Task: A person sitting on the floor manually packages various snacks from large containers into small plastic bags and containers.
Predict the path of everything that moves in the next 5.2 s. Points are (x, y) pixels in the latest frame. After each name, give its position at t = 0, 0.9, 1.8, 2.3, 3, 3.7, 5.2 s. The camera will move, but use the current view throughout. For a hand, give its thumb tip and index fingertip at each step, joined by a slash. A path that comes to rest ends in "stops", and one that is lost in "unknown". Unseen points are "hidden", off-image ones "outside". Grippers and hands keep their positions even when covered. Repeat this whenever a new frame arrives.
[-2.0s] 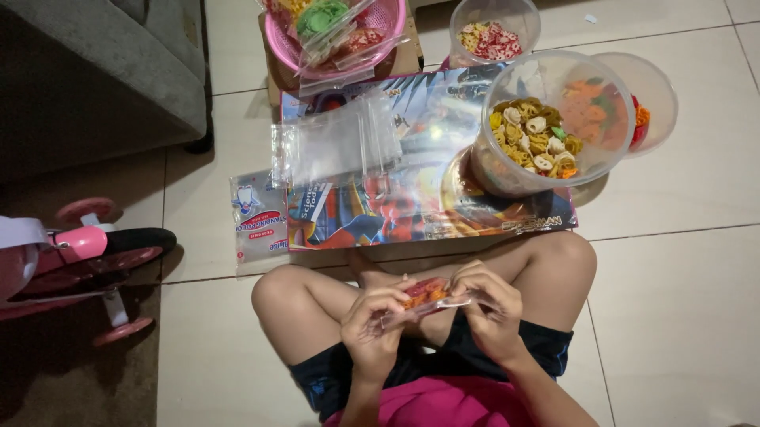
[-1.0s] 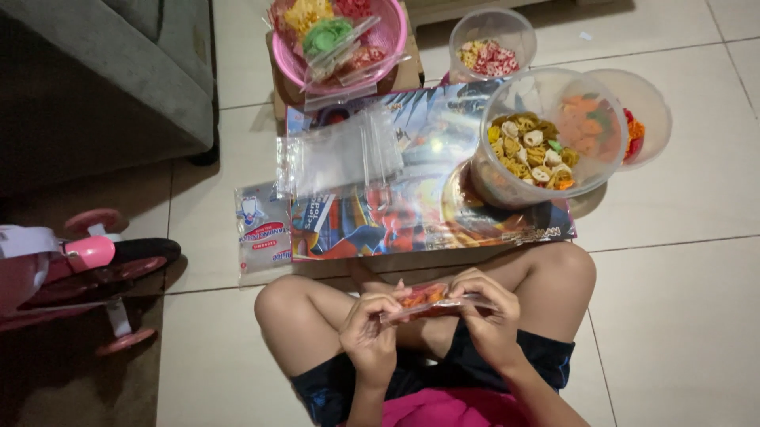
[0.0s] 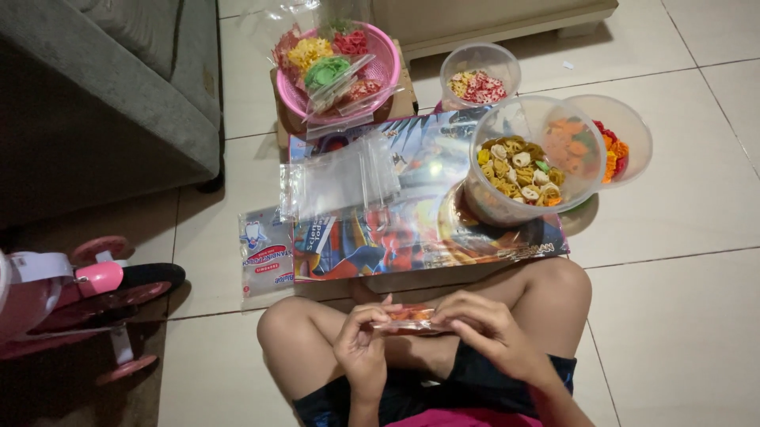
clear zip bag of orange and red snacks: (407, 319) (421, 347) (419, 345) (420, 335) (408, 305) (412, 305) (437, 313)
left hand: (392, 323)/(386, 318) (419, 334)/(412, 296) (438, 343)/(409, 281) (419, 334)/(393, 265) (425, 322)/(383, 276) (430, 323)/(381, 276) (413, 313)/(416, 299)
right hand: (453, 326)/(438, 323) (437, 372)/(436, 366) (439, 361)/(441, 357) (449, 344)/(446, 342) (458, 295)/(464, 288) (466, 306)/(422, 286) (455, 314)/(442, 272)

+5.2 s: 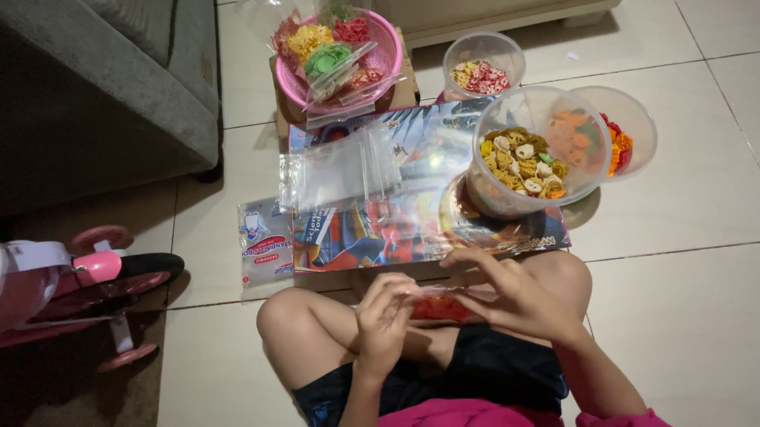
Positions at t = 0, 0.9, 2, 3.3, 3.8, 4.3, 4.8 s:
clear zip bag of orange and red snacks: (441, 304) (437, 294) (431, 295) (431, 302) (427, 299) stops
left hand: (416, 303)/(420, 289) (409, 302)/(409, 291) (408, 310)/(411, 297) (408, 304)/(396, 301) (405, 306)/(393, 301) (401, 311)/(408, 296) (407, 303)/(410, 293)
right hand: (459, 305)/(447, 262) (461, 292)/(492, 260) (459, 292)/(491, 265) (457, 298)/(467, 296) (463, 292)/(462, 292) (445, 305)/(447, 294) (442, 298)/(442, 291)

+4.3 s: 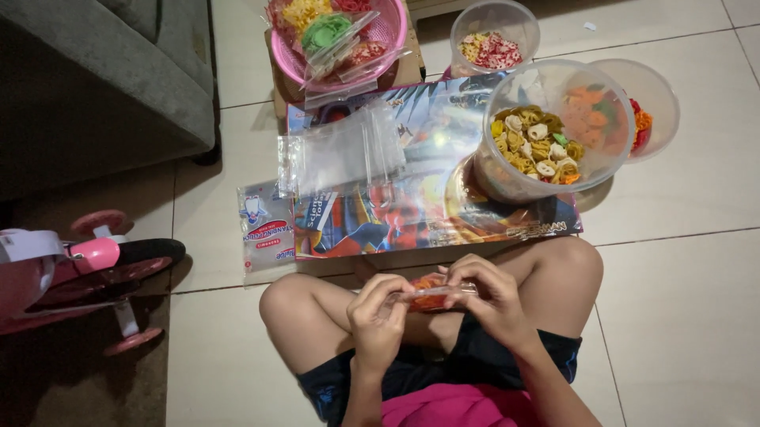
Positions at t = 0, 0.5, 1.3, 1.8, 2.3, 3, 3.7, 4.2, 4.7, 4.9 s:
clear zip bag of orange and red snacks: (430, 293) (428, 290) (433, 290) (433, 287) (430, 290) outside outside outside (348, 1) outside
left hand: (403, 303)/(409, 288) (409, 294)/(411, 285) (425, 305)/(420, 291) (419, 302)/(418, 294) (391, 297)/(392, 289) (352, 301)/(341, 282) (328, 307)/(331, 298) (322, 309)/(331, 305) stops
right hand: (448, 297)/(450, 286) (445, 290)/(445, 282) (451, 297)/(447, 283) (444, 291)/(447, 288) (436, 318)/(435, 265) outside (360, 7)/outside outside (358, 41)/outside (374, 47)/(357, 25)

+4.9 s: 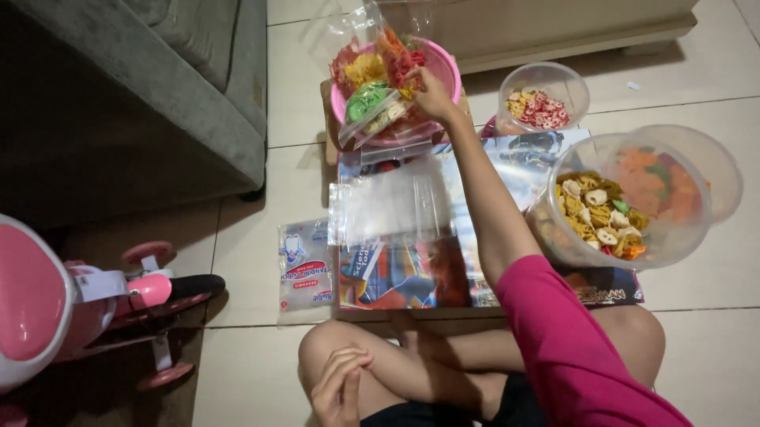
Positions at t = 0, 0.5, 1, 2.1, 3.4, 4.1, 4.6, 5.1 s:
clear zip bag for yellow snacks: hidden (430, 203) (473, 340) (487, 339) (475, 373) (493, 380) (471, 366) (470, 360)
left hand: (360, 369)/(371, 362) (393, 358)/(405, 354) (474, 380)/(439, 330) (510, 375)/(475, 334) (525, 426)/(499, 327) (515, 400)/(489, 333) (494, 403)/(465, 323) (496, 397)/(456, 317)
right hand: (419, 99)/(405, 78) (433, 238)/(418, 218) (469, 313)/(467, 323) (505, 385)/(506, 382) (500, 389)/(490, 356) (537, 386)/(499, 351) (568, 224)/(554, 197) (595, 205)/(590, 190)

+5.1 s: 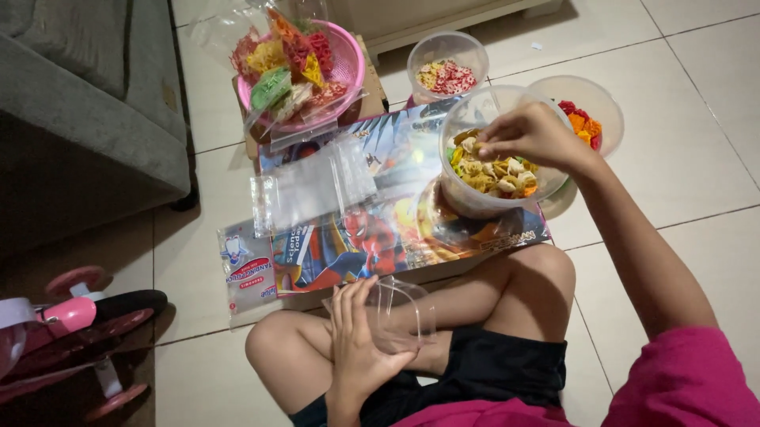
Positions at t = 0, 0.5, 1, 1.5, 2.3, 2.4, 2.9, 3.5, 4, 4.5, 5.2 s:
clear zip bag for yellow snacks: (392, 316) (397, 317) (390, 326) (390, 323) (391, 330) (362, 332) (400, 344) (399, 325) (408, 323) (367, 333) (391, 328)
yellow-brown snack piece: (479, 148) (434, 232) (383, 328) (379, 330) hidden hidden hidden hidden hidden hidden hidden
yellow-brown snack piece: hidden hidden hidden hidden hidden hidden hidden (488, 172) (434, 298) hidden hidden
left hand: (421, 344)/(373, 278) (440, 336)/(381, 279) (430, 337)/(354, 288) (429, 336)/(356, 285) (434, 340)/(364, 294) (418, 349)/(372, 305) (448, 354)/(362, 301) (435, 347)/(360, 290) (444, 332)/(362, 287) (411, 326)/(322, 303) (440, 342)/(355, 288)
right hand: (484, 156)/(479, 143) (428, 325)/(412, 307) (481, 182)/(467, 168) (476, 173)/(469, 161) (460, 270)/(429, 249) (472, 203)/(464, 189) (487, 185)/(484, 177) (499, 165)/(492, 164) (454, 303)/(439, 289) (472, 211)/(462, 196) (475, 177)/(468, 166)

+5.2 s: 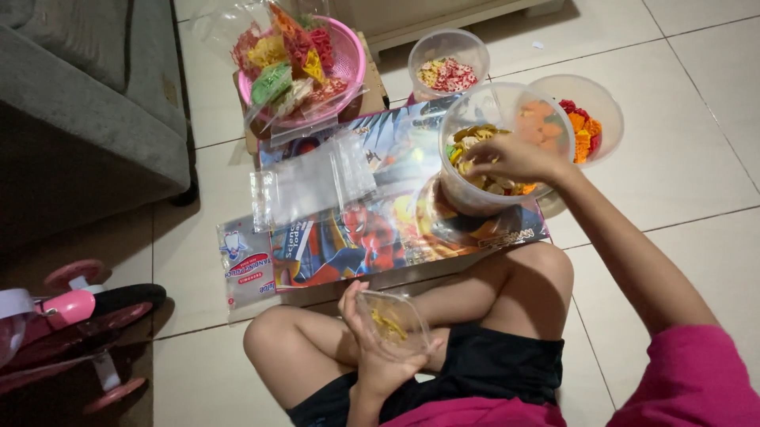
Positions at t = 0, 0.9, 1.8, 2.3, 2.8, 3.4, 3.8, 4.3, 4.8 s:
clear zip bag for yellow snacks: (391, 324) (402, 316) (383, 332) (388, 327) (409, 322) (398, 321) (402, 317) (395, 312) (379, 330)
left hand: (439, 338)/(356, 284) (444, 328)/(363, 282) (433, 344)/(349, 292) (438, 351)/(359, 289) (460, 348)/(372, 285) (446, 343)/(362, 284) (448, 336)/(363, 280) (448, 323)/(354, 282) (440, 337)/(394, 295)
right hand: (476, 176)/(469, 165) (460, 324)/(409, 298) (497, 190)/(481, 176) (495, 191)/(478, 180) (480, 189)/(468, 189) (511, 184)/(480, 186) (480, 171)/(469, 160) (428, 326)/(408, 313) (465, 197)/(454, 177)

